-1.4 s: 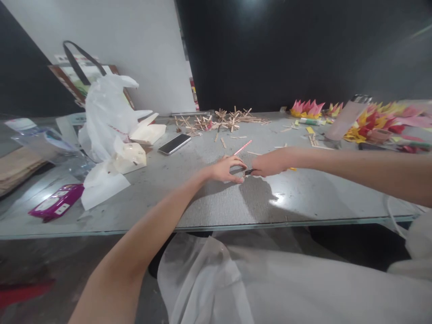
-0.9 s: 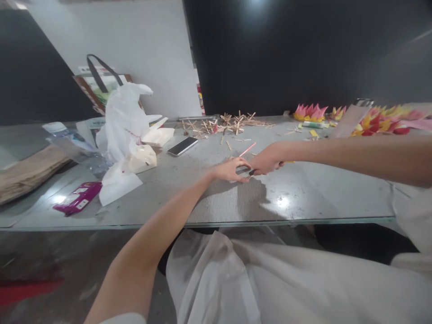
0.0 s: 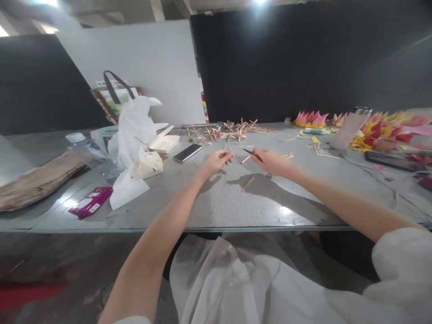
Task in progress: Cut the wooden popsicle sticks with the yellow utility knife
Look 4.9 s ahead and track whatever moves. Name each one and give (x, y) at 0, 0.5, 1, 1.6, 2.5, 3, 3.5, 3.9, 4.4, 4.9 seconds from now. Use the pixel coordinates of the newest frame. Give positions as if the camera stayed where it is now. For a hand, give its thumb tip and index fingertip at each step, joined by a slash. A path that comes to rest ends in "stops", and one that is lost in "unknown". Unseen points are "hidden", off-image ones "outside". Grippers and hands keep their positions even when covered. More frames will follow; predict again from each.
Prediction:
yellow and black utility knife: (258, 157) (262, 157) (260, 159) (261, 163) (261, 165) (262, 166) (263, 168) (264, 167) (270, 173) (262, 166)
wooden popsicle stick: (248, 183) (246, 177) (240, 166) (247, 153) (248, 154) (248, 155) (249, 156) (249, 155) (250, 158) (249, 153)
left hand: (234, 155)/(233, 159) (245, 181)/(241, 183) (243, 165)/(240, 168) (251, 158)/(246, 141) (251, 161)/(249, 146) (249, 162)/(251, 148) (252, 162)/(252, 150) (250, 163)/(250, 150) (254, 163)/(253, 152) (253, 160)/(250, 151)
right hand: (251, 157)/(255, 160) (258, 158)/(259, 160) (257, 160)/(253, 155) (254, 160)/(251, 161) (252, 160)/(250, 161) (252, 162)/(251, 164) (257, 165)/(252, 162) (252, 161)/(252, 164) (256, 154)/(256, 158) (253, 161)/(254, 166)

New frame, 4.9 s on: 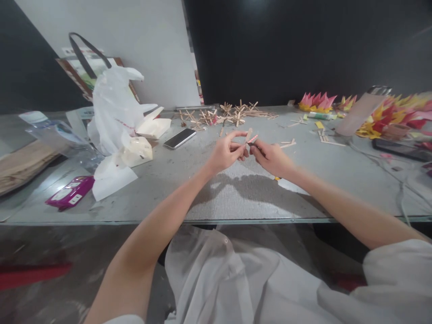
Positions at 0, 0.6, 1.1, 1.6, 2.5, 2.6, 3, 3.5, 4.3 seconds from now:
yellow and black utility knife: (261, 154) (260, 154) (254, 165) (254, 167) (251, 168) (251, 167) (250, 168) (251, 168) (259, 165)
wooden popsicle stick: (247, 140) (243, 162) (242, 168) stops
left hand: (252, 147)/(248, 136) (242, 167)/(239, 170) (244, 174)/(240, 174) (242, 178)/(241, 155) (239, 180)/(241, 174) (239, 180)/(240, 175) (238, 180)/(238, 175) (241, 180)/(239, 173) (245, 179)/(244, 169)
right hand: (251, 148)/(252, 154) (251, 152)/(250, 156) (251, 165)/(254, 168) (251, 167)/(253, 170) (247, 170)/(248, 172) (247, 170)/(247, 172) (251, 170)/(253, 172) (253, 170)/(256, 175) (254, 170)/(258, 174)

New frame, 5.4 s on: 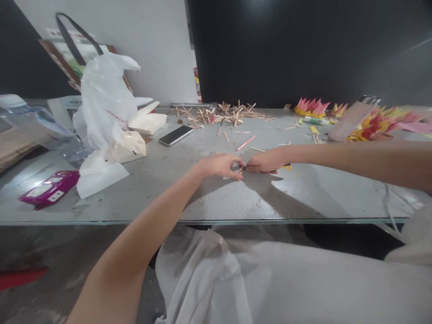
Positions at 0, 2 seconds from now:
yellow and black utility knife: (263, 167) (266, 157)
right hand: (250, 172)/(258, 176) (249, 174)/(250, 170)

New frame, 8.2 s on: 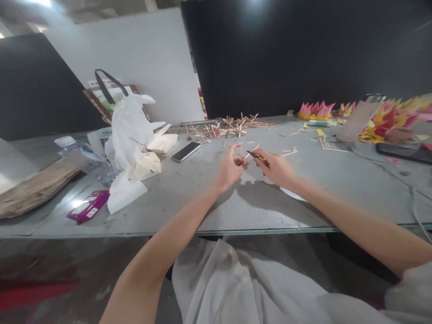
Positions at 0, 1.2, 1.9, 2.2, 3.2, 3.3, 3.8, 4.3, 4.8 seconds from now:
wooden popsicle stick: (244, 159) (243, 155) (244, 150) (244, 148) (245, 143) stops
left hand: (248, 164)/(243, 147) (248, 158)/(238, 139) (245, 159)/(243, 139) (249, 154)/(246, 147) (248, 150)/(246, 151) (248, 150)/(246, 151) (247, 149)/(247, 151) (248, 150)/(248, 151) (249, 152)/(246, 151)

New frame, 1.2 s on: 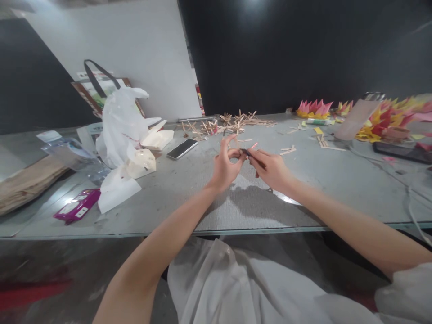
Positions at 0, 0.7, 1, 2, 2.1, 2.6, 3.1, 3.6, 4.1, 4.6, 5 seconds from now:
wooden popsicle stick: (241, 153) (242, 147) (242, 145) (244, 140) (244, 140) (245, 139) (245, 140) (243, 141) (242, 148) (245, 142) (245, 141)
left hand: (246, 156)/(237, 136) (244, 157)/(241, 136) (247, 152)/(244, 144) (246, 148)/(245, 149) (246, 147)/(245, 149) (245, 146)/(245, 148) (246, 147)/(246, 149) (247, 149)/(244, 148) (248, 152)/(246, 150) (247, 147)/(247, 148) (247, 146)/(248, 147)

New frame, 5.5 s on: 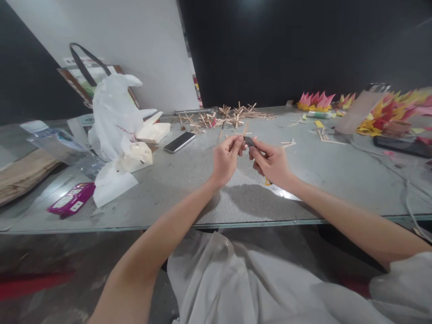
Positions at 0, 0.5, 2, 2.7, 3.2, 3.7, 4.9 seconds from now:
yellow and black utility knife: (260, 153) (260, 153) (262, 162) stops
left hand: (244, 137)/(247, 144) (245, 135)/(248, 144) (242, 133)/(236, 150) (240, 132)/(238, 150) (241, 132)/(238, 150) (241, 130)/(238, 151) (245, 141)/(241, 150)

